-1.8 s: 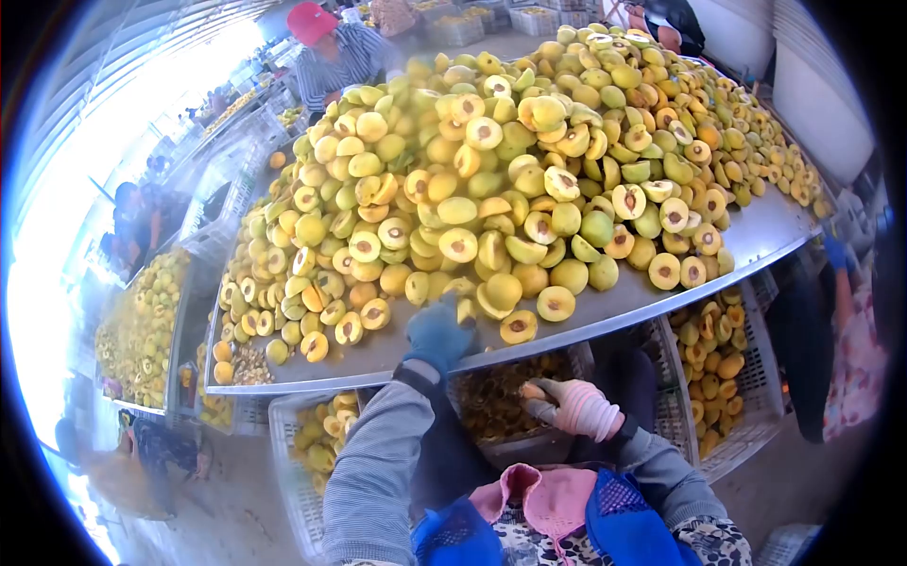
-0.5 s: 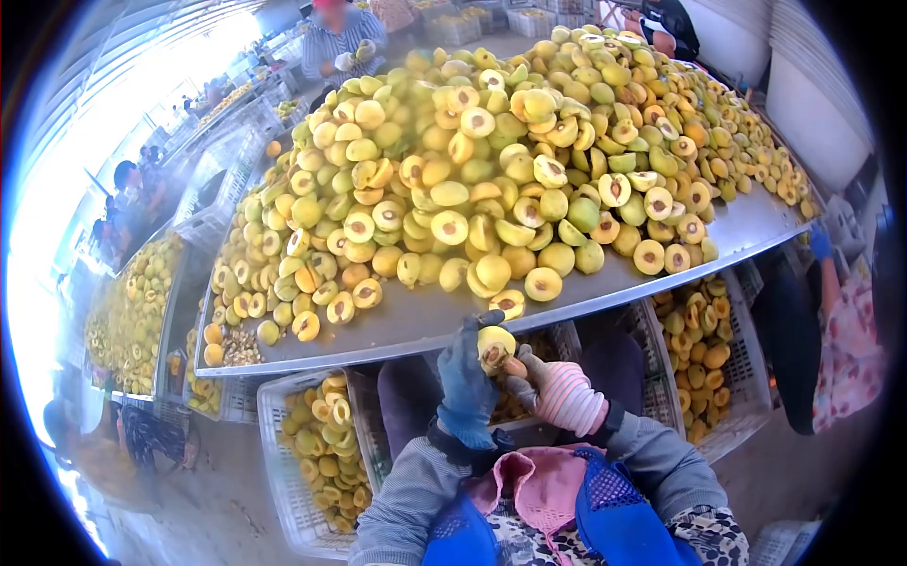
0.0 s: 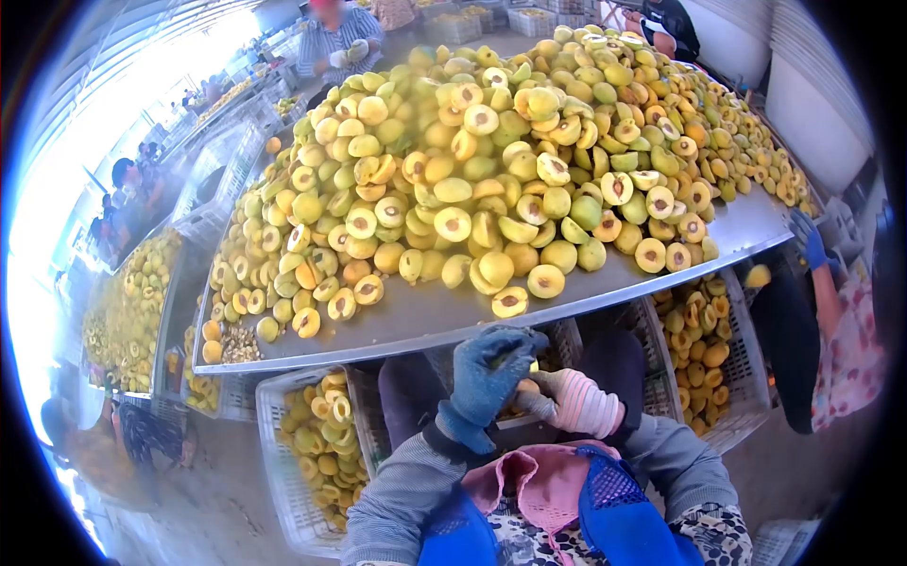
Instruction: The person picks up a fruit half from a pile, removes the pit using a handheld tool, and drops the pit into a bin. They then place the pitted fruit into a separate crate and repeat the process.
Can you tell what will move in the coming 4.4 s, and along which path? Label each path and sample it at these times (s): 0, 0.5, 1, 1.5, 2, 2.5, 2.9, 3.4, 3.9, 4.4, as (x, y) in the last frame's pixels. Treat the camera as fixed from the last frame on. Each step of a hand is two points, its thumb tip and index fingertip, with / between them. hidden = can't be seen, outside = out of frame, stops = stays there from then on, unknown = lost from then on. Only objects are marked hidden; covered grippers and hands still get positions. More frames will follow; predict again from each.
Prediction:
pitting tool with wooden handle: (524, 386) (535, 391) (534, 347) (523, 330) (517, 358) (520, 363) (495, 399) (525, 380) (524, 333) (539, 348)
yellow peach half: (456, 270) (456, 270) (453, 271) (498, 317) (504, 333) (514, 339) (443, 372) hidden hidden hidden
yellow peach half: (496, 267) (496, 267) (496, 267) (496, 267) (496, 267) (496, 267) (496, 267) (503, 264) (453, 301) (510, 331)
left hand: (525, 352)/(536, 338) (354, 383)/(338, 367) (465, 272)/(454, 252) (506, 312)/(494, 289) (497, 312)/(506, 300) (506, 322)/(519, 312) (449, 371)/(439, 352) (515, 287)/(500, 249) (471, 318)/(448, 288) (515, 333)/(516, 306)
right hand: (517, 401)/(510, 394) (527, 401)/(532, 389) (535, 360)/(537, 340) (522, 348)/(526, 321) (517, 374)/(508, 363) (520, 379)/(511, 378) (508, 407)/(504, 420) (526, 390)/(532, 379) (529, 354)/(520, 333) (537, 367)/(545, 332)

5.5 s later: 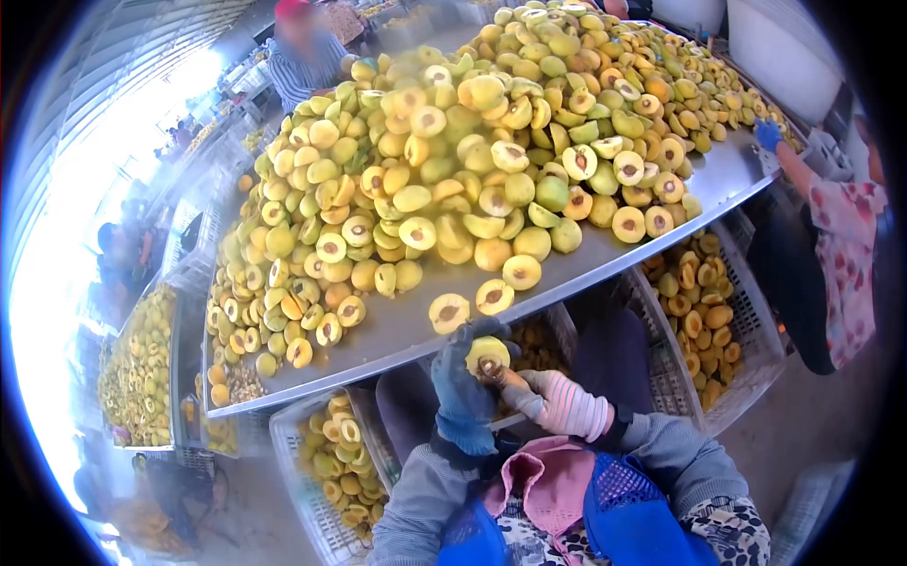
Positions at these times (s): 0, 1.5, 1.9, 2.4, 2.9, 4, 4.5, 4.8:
pitting tool with wooden handle: (509, 376) (506, 346) (498, 351) (503, 365) (496, 377) (520, 377) (494, 340) (501, 346)
yellow peach half: (449, 313) (428, 310) (465, 343) (475, 354) (479, 355) hidden hidden hidden
yellow peach half: (495, 296) (495, 296) (495, 296) (495, 296) (495, 296) (496, 294) (435, 313) (469, 335)
left hand: (460, 330)/(494, 326) (437, 306)/(435, 295) (414, 325)/(462, 309) (439, 334)/(473, 320) (458, 337)/(487, 325) (497, 302)/(489, 283) (430, 302)/(435, 291) (484, 336)/(459, 309)
right hand: (507, 395)/(510, 388) (511, 366)/(508, 344) (500, 371)/(506, 335) (502, 382)/(502, 366) (494, 393)/(497, 400) (522, 388)/(530, 376) (500, 363)/(500, 330) (501, 366)/(509, 328)

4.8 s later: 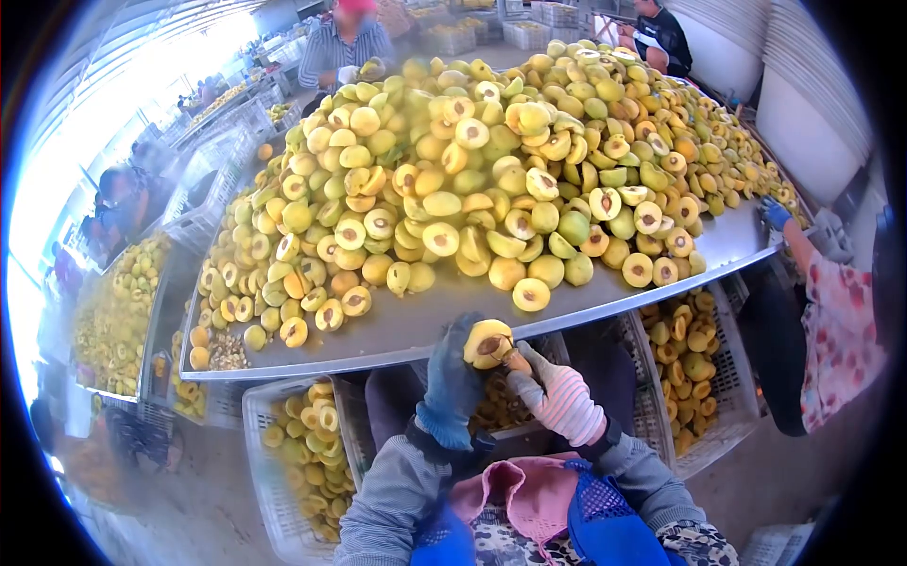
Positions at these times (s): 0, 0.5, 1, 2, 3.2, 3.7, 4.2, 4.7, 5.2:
pitting tool with wooden handle: (513, 359) (510, 382) (502, 406) (497, 336) (496, 397) (504, 385) (500, 336) (511, 359) (508, 379)
yellow peach half: (488, 344) (499, 355) (359, 387) hidden hidden hidden hidden hidden hidden
yellow-green peach half: (398, 277) (398, 277) (398, 277) (464, 316) (374, 384) hidden hidden hidden hidden
yellow peach half: (419, 276) (419, 276) (419, 276) (419, 276) (419, 276) (446, 276) (471, 305) (491, 348) (504, 354)
left hand: (500, 347)/(480, 317) (478, 322)/(509, 326) (355, 371)/(355, 366) (480, 312)/(468, 282) (368, 367)/(367, 359) (455, 301)/(437, 261) (459, 301)/(470, 283) (458, 324)/(491, 325) (488, 335)/(503, 335)
right hand: (512, 378)/(522, 344) (506, 396)/(502, 392) (506, 415)/(510, 417) (498, 354)/(501, 329) (499, 407)/(493, 420) (506, 392)/(513, 384) (504, 354)/(503, 329) (513, 372)/(515, 354) (503, 393)/(497, 381)

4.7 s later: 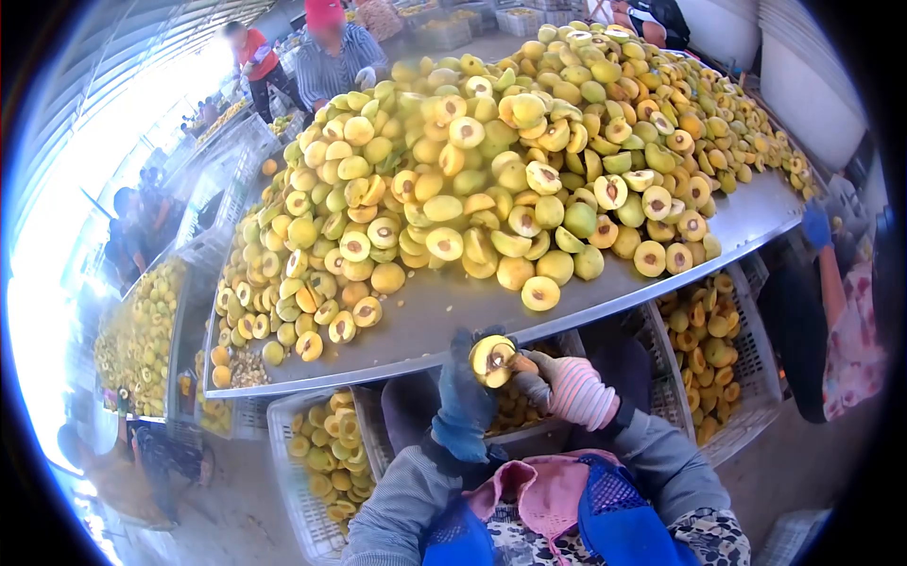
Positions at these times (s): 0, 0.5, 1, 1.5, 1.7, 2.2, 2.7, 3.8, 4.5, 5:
pitting tool with wooden handle: (519, 364) (515, 386) (498, 410) (537, 371) (566, 228) (496, 79) (514, 103) (474, 246) (482, 152) (481, 215)
yellow peach half: (492, 359) (502, 372) (465, 414) hidden hidden hidden hidden hidden hidden hidden
left hand: (460, 334)/(496, 332) (488, 347)/(506, 343) (469, 370)/(504, 361) (305, 377)/(282, 367) (365, 257)/(338, 227) (476, 98)/(455, 89) (483, 127)/(457, 120) (431, 289)/(424, 263) (474, 182)/(472, 154) (465, 283)/(455, 249)
right hand: (521, 378)/(524, 358) (509, 401)/(505, 388) (499, 423)/(482, 425) (540, 386)/(542, 363) (565, 249)/(564, 211) (494, 91)/(502, 83) (512, 114)/(523, 117) (480, 252)/(475, 232) (479, 160)/(480, 143) (483, 228)/(481, 194)

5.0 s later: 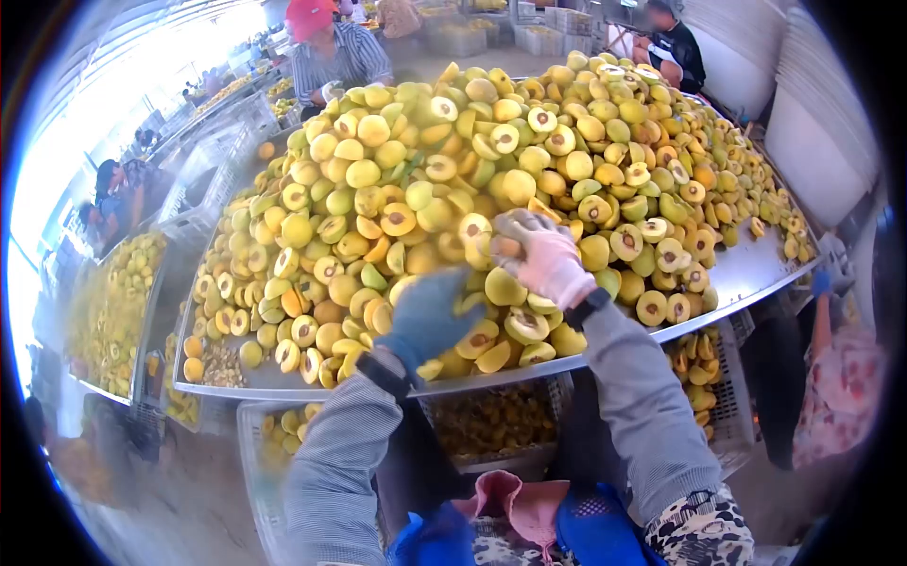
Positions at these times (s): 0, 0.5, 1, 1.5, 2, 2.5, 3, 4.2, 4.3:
pitting tool with wooden handle: (502, 246) (549, 400) (534, 399) (526, 428) (513, 451) (501, 456) (507, 425) (494, 455) (484, 462)
yellow peach half: hidden (463, 354) (505, 422) (506, 419) (501, 429) (423, 438) hidden hidden hidden
yellow peach half: hidden hidden (425, 378) (425, 378) (425, 378) (425, 378) (423, 369) (488, 437) (486, 446)
left hand: (476, 316)/(468, 278) (481, 366)/(466, 343) (506, 426)/(502, 390) (515, 418)/(509, 381) (478, 400)/(509, 396) (424, 429)/(421, 417) (432, 365)/(407, 361) (470, 398)/(501, 406) (467, 404)/(491, 411)
right hand: (502, 260)/(504, 224) (542, 426)/(542, 397) (521, 424)/(531, 378) (524, 453)/(541, 408) (508, 471)/(512, 446) (507, 468)/(496, 459) (506, 441)/(518, 411) (488, 472)/(480, 464) (486, 477)/(476, 479)

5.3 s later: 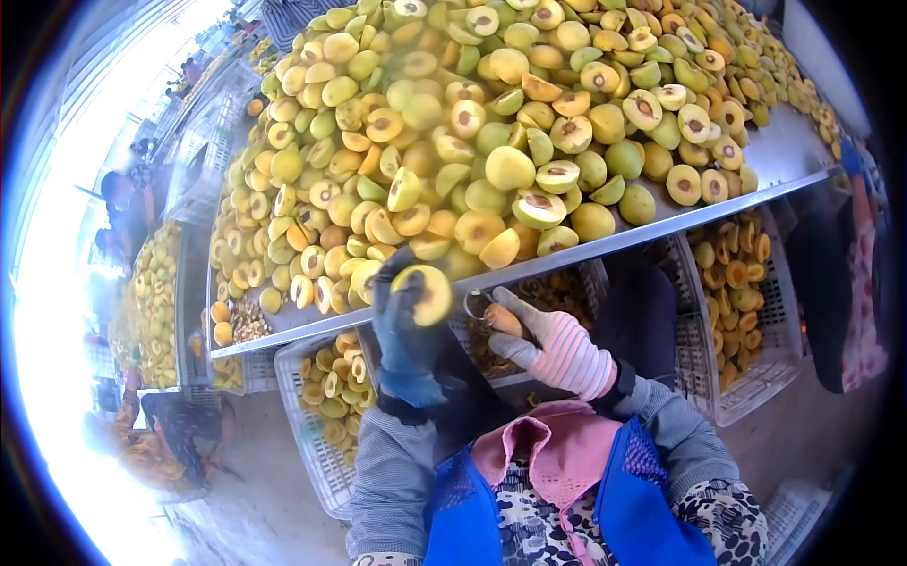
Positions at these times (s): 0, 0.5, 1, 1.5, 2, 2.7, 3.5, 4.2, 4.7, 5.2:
pitting tool with wooden handle: (496, 316) (502, 338) (522, 345) (519, 339) (506, 308) (517, 324) (526, 339) (528, 341) (506, 301) (499, 330)
yellow peach half: (422, 294) (484, 323) hidden hidden hidden hidden hidden hidden hidden hidden
yellow peach half: (429, 245) (429, 245) (429, 245) (424, 244) (463, 281) (499, 320) hidden hidden hidden hidden
orange-yellow peach half: (499, 249) (499, 249) (499, 249) (499, 249) (499, 249) (499, 249) (499, 249) (486, 253) (431, 288) (451, 328)
left hand: (421, 280)/(411, 259) (462, 289)/(491, 284) (361, 351)/(345, 340) (432, 245)/(424, 235) (485, 288)/(452, 255) (464, 297)/(433, 270) (483, 219)/(465, 204) (503, 236)/(472, 227) (433, 257)/(439, 236) (409, 283)/(470, 271)
right hand: (498, 344)/(504, 292) (503, 364)/(505, 322) (522, 364)/(510, 363) (522, 359)/(515, 344) (507, 338)/(517, 284) (527, 381)/(502, 352) (528, 362)/(527, 336) (532, 366)/(531, 337) (506, 329)/(513, 279) (496, 356)/(501, 315)

